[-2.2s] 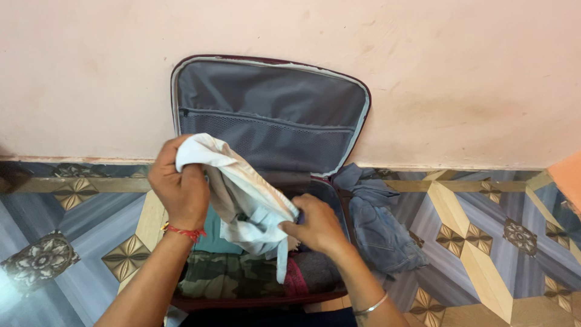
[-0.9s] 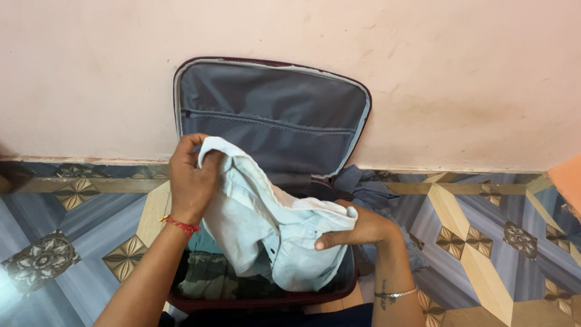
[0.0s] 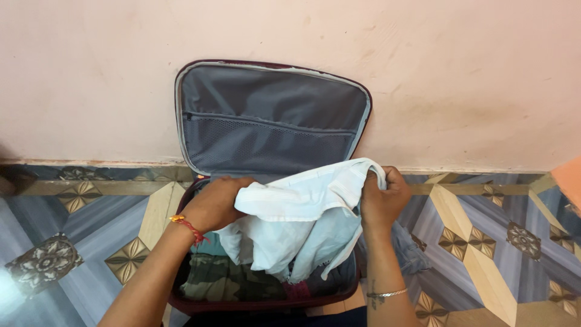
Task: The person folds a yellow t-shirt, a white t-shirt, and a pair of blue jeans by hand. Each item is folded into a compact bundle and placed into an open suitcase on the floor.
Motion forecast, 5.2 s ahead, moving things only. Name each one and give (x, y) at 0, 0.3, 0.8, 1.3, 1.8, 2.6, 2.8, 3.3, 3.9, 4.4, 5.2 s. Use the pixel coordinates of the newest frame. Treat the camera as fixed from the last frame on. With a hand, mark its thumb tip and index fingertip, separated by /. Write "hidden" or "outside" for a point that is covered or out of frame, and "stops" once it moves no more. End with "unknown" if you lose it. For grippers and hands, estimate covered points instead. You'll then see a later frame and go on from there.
white frayed garment: (304, 213) (300, 203) (282, 204) (287, 212) (285, 223) (283, 222) (287, 217) (288, 221) (287, 220) (282, 229) (259, 195)
left hand: (248, 207)/(259, 186) (241, 181)/(242, 169) (225, 164)/(220, 153) (228, 181)/(243, 166) (231, 184)/(239, 187) (241, 199)/(236, 178) (243, 184)/(236, 174) (264, 191)/(256, 185) (284, 222)/(288, 184) (279, 202)/(290, 175) (244, 156)/(244, 142)
right hand: (372, 171)/(369, 176) (376, 170)/(376, 175) (350, 176)/(357, 176) (363, 183)/(371, 181) (374, 194)/(357, 185) (335, 188)/(352, 189) (341, 178)/(354, 185) (292, 188)/(299, 195) (295, 187)/(289, 183) (293, 197)/(289, 185) (303, 186)/(313, 168)

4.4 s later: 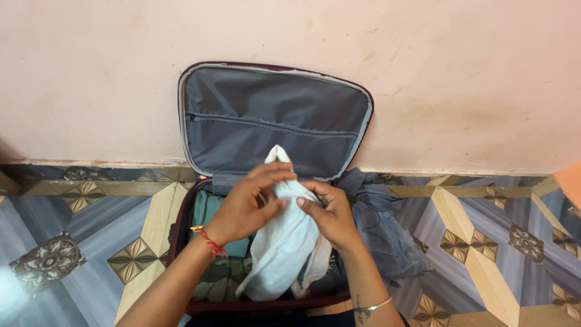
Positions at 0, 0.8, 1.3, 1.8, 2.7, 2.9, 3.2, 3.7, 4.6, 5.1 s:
white frayed garment: (286, 232) (262, 198) (254, 197) (265, 203) (268, 211) (258, 202) (252, 200) (247, 197) (274, 208) (309, 226)
left hand: (282, 204)/(293, 177) (248, 159)/(247, 145) (249, 158)/(242, 144) (261, 159)/(253, 145) (268, 166)/(262, 155) (248, 153)/(240, 140) (237, 145)/(230, 136) (233, 146)/(224, 137) (264, 176)/(255, 165) (285, 235)/(325, 223)
right hand: (297, 200)/(292, 188) (307, 188)/(316, 171) (292, 192)/(291, 175) (311, 184)/(315, 175) (302, 190)/(308, 185) (338, 174)/(341, 172) (307, 210)/(293, 199) (296, 198)/(297, 194) (341, 182)/(350, 176) (364, 183)/(361, 170)

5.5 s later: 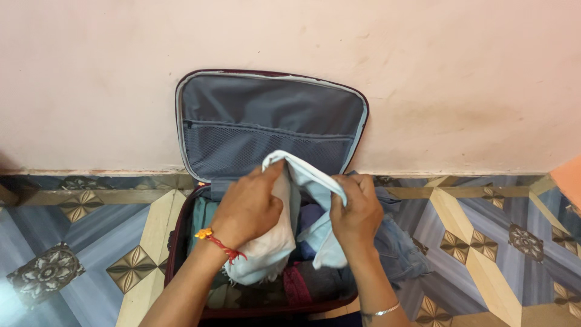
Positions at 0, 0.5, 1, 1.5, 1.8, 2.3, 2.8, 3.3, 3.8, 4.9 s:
white frayed garment: (289, 211) (267, 194) (266, 193) (262, 190) (266, 199) (265, 195) (282, 197) (289, 193) (288, 206) (281, 218)
left hand: (272, 197)/(279, 157) (253, 175)/(245, 128) (242, 168)/(248, 124) (253, 177)/(252, 129) (263, 177)/(255, 133) (278, 175)/(246, 131) (250, 163)/(217, 118) (291, 200)/(270, 152) (287, 195)/(286, 179) (281, 182)/(283, 173)
right hand: (335, 189)/(335, 178) (304, 215)/(295, 192) (291, 219)/(297, 193) (290, 212)/(305, 166) (271, 266)/(274, 183) (265, 233)/(278, 193) (319, 188)/(307, 172) (324, 190)/(308, 173) (321, 191)/(307, 175) (288, 219)/(291, 186)

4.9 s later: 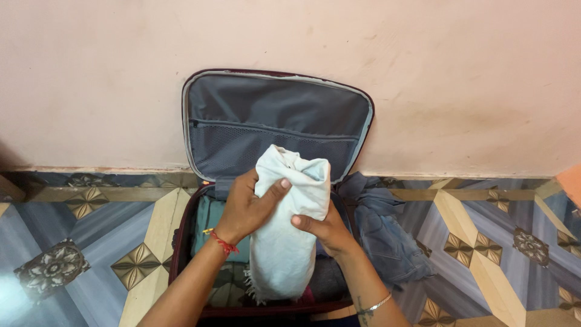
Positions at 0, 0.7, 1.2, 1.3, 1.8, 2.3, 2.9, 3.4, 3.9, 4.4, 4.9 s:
white frayed garment: (287, 218) (303, 209) (312, 216) (318, 214) (298, 208) (288, 220) (291, 228) (292, 242) (292, 241) (291, 246) (278, 211)
left hand: (288, 182)/(290, 173) (302, 218)/(291, 193) (298, 244)/(294, 223) (292, 251)/(285, 228) (306, 221)/(283, 161) (286, 189)/(289, 187) (269, 190)/(281, 160) (281, 224)/(313, 206) (280, 221)/(301, 191) (281, 230)/(316, 215) (271, 199)/(285, 172)
right hand: (294, 219)/(296, 187) (327, 180)/(321, 173) (355, 176)/(334, 165) (364, 175)/(340, 162) (303, 196)/(299, 187) (308, 196)/(292, 188) (315, 184)/(297, 190) (301, 204)/(290, 200) (308, 190)/(291, 194) (307, 199)/(296, 205) (273, 236)/(304, 183)

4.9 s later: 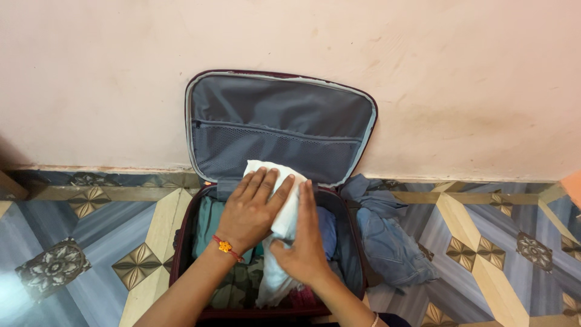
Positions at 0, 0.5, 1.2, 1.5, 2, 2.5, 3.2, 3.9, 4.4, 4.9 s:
white frayed garment: (281, 213) (289, 205) (283, 197) (270, 194) (278, 187) (294, 183) (280, 181) (295, 182) (287, 180) (282, 179)
left hand: (275, 201)/(289, 174) (288, 208)/(287, 165) (291, 201)/(273, 160) (264, 182)/(257, 159) (266, 187)/(271, 176) (282, 200)/(250, 155) (286, 206)/(296, 174) (284, 201)/(284, 163) (277, 192)/(265, 157) (268, 187)/(258, 157)
right hand: (276, 237)/(308, 185) (287, 229)/(315, 181) (285, 217)/(311, 174) (275, 231)/(297, 180) (291, 219)/(311, 180) (309, 213)/(324, 175) (296, 206)/(303, 180) (293, 198)/(316, 170) (290, 209)/(314, 171) (289, 209)/(302, 171)

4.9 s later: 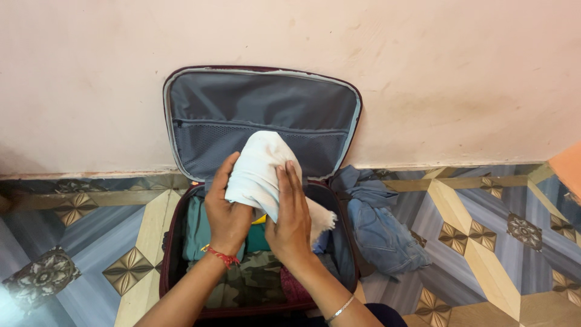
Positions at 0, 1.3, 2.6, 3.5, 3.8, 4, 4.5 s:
white frayed garment: (263, 175) (266, 176) (273, 179) (261, 179) (270, 175) (286, 169) (278, 194)
left hand: (250, 184)/(237, 155) (239, 183)/(248, 173) (255, 195)/(256, 164) (239, 185)/(256, 182) (253, 185)/(270, 196) (259, 182)/(270, 195) (270, 205)/(256, 160)
right hand: (273, 206)/(283, 167) (272, 212)/(301, 175) (268, 213)/(304, 163) (247, 251)/(270, 182) (265, 211)/(294, 167) (283, 205)/(318, 160) (315, 193)/(297, 171)

